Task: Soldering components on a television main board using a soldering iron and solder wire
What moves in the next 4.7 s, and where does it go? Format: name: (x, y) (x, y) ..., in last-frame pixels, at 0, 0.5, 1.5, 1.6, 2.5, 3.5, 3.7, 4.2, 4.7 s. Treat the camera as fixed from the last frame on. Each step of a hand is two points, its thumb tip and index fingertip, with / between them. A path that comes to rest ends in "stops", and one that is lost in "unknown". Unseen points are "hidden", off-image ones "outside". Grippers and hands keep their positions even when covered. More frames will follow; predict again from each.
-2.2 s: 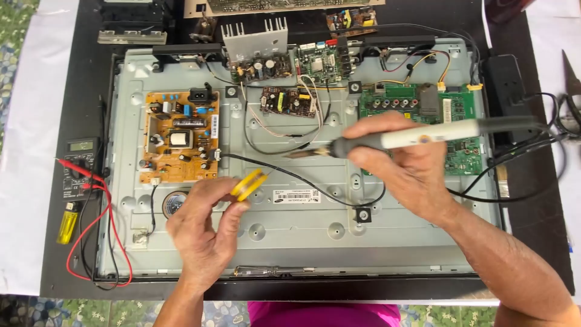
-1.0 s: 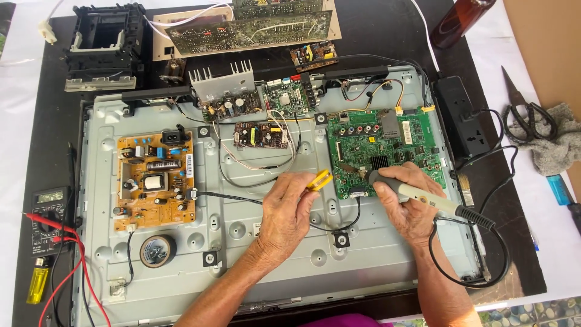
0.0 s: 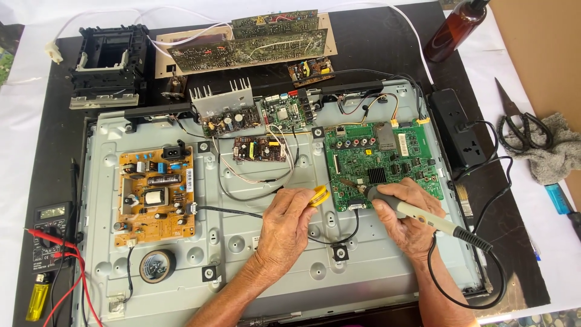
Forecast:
white and grey soldering iron: (411, 210) (411, 213) (410, 214) (409, 213) (408, 214) (429, 198) (431, 201) stops
left hand: (311, 205)/(313, 192) (310, 204)/(313, 192) (310, 204)/(312, 192) (310, 204)/(313, 191) (309, 202)/(312, 190) (317, 209)/(318, 194) (317, 208)/(320, 195) (320, 208)/(323, 194) (321, 209)/(325, 196)
right hand: (374, 201)/(382, 188) (375, 202)/(382, 190) (375, 204)/(381, 191) (374, 203)/(381, 191) (375, 204)/(381, 192) (398, 190)/(398, 184) stops

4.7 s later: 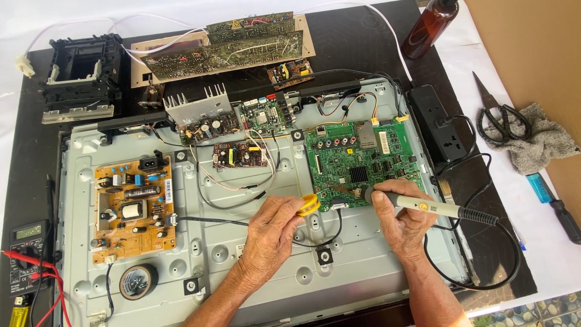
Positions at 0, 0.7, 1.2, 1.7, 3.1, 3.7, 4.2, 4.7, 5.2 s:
white and grey soldering iron: (409, 203) (408, 203) (408, 204) (410, 199) (411, 197) (416, 196) (415, 192) (418, 188) (416, 184)
yellow solder wire spool: (308, 205) (309, 207) (310, 208) (311, 208) (316, 213) (320, 216) (323, 220) stops
left hand: (300, 215)/(303, 201) (302, 216)/(304, 203) (303, 217)/(305, 204) (303, 217)/(307, 204) (309, 222)/(313, 210) (309, 225)/(316, 211) (312, 229)/(320, 217) stops
right hand: (376, 192)/(378, 189) (374, 193)/(374, 190) (374, 194)/(375, 190) (376, 190)/(378, 189) (380, 188)/(379, 189) (384, 185)/(382, 190) (383, 184)/(381, 190) (386, 180)/(384, 187) (386, 178)/(382, 186)

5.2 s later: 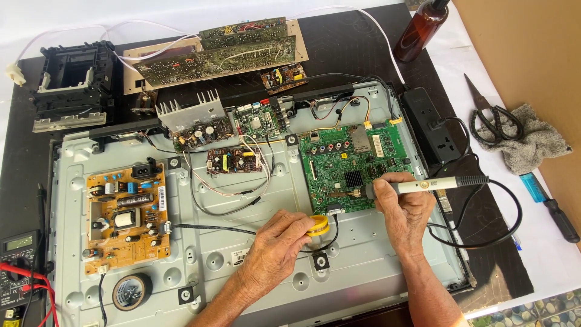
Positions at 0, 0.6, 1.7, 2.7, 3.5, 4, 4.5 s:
yellow solder wire spool: (317, 225) (300, 211) (295, 210) (289, 202) (293, 205) (293, 205) (289, 203)
left hand: (308, 233)/(314, 222) (294, 221)/(294, 208) (284, 217)/(290, 197) (280, 213)/(282, 199) (291, 217)/(290, 205) (289, 216)/(290, 206) (285, 214)/(285, 201)

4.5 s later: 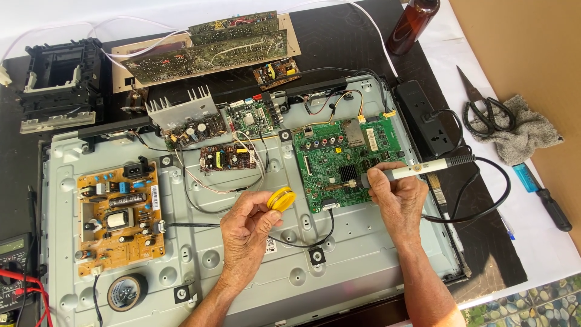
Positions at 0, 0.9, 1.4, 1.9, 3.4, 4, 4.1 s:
white and grey soldering iron: (403, 172) (403, 171) (405, 172) (404, 169) (406, 170) (504, 205) (492, 197)
yellow solder wire spool: (281, 200) (289, 207) (295, 213) (296, 213) (299, 209) stops
left hand: (278, 212)/(277, 198) (288, 217)/(289, 205) (294, 221)/(295, 206) (290, 220)/(297, 205) (294, 218)/(296, 206) (300, 213)/(298, 204) (300, 212)/(298, 203)
right hand: (371, 169)/(369, 179) (372, 169)/(371, 176) (373, 170)/(371, 178) (373, 167)/(370, 176) (373, 166)/(373, 172) (485, 186)/(477, 176) (464, 175)/(458, 169)

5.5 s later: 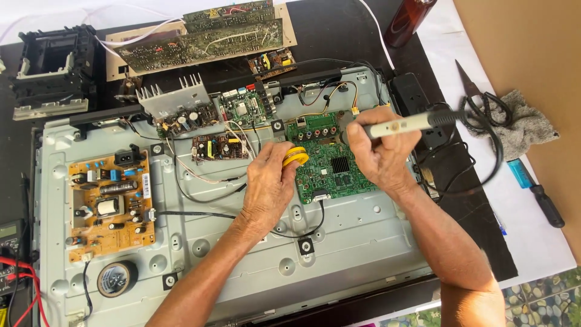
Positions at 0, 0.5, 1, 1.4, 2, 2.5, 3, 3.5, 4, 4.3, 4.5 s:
white and grey soldering iron: (389, 128) (379, 126) (377, 127) (374, 126) (370, 126) (369, 126) (370, 125) (369, 125) (380, 125) stops
yellow solder wire spool: (295, 157) (296, 158) (295, 157) (294, 154) (295, 154) (295, 154) (295, 155) (297, 154) (304, 149) stops
left hand: (294, 162)/(293, 148) (296, 161)/(295, 146) (294, 159)/(293, 142) (293, 157)/(292, 141) (294, 157)/(293, 141) (294, 158)/(293, 145) (294, 159)/(292, 145) (295, 165)/(293, 142) (300, 159)/(295, 133) stops
right hand: (352, 122)/(355, 126) (344, 121)/(350, 129) (343, 119)/(347, 126) (339, 117)/(346, 124) (339, 117)/(343, 125) (337, 117)/(342, 124) (338, 117)/(342, 125) (337, 116)/(343, 125) (347, 116)/(353, 124) stops

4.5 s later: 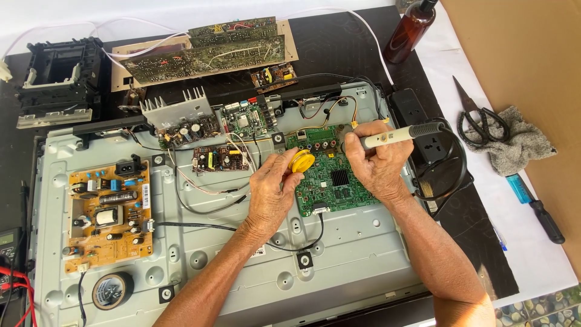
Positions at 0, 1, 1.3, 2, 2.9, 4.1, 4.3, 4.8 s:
white and grey soldering iron: (379, 139) (376, 140) (376, 141) (371, 138) (370, 135) (384, 135) (395, 129) (397, 128)
yellow solder wire spool: (302, 162) (301, 163) (300, 164) (301, 163) (301, 164) (307, 164) (310, 161) (324, 152)
left hand: (300, 171)/(295, 148) (297, 172)/(294, 149) (297, 172)/(295, 149) (298, 173)/(297, 149) (297, 173)/(296, 149) (306, 171)/(304, 151) (307, 170)/(307, 147) (321, 163)/(325, 140)
right hand: (347, 131)/(353, 138) (343, 132)/(350, 139) (344, 131)/(350, 140) (340, 131)/(346, 140) (342, 129)/(349, 141) (351, 127)/(355, 137) (361, 122)/(365, 133) (366, 121)/(369, 129)

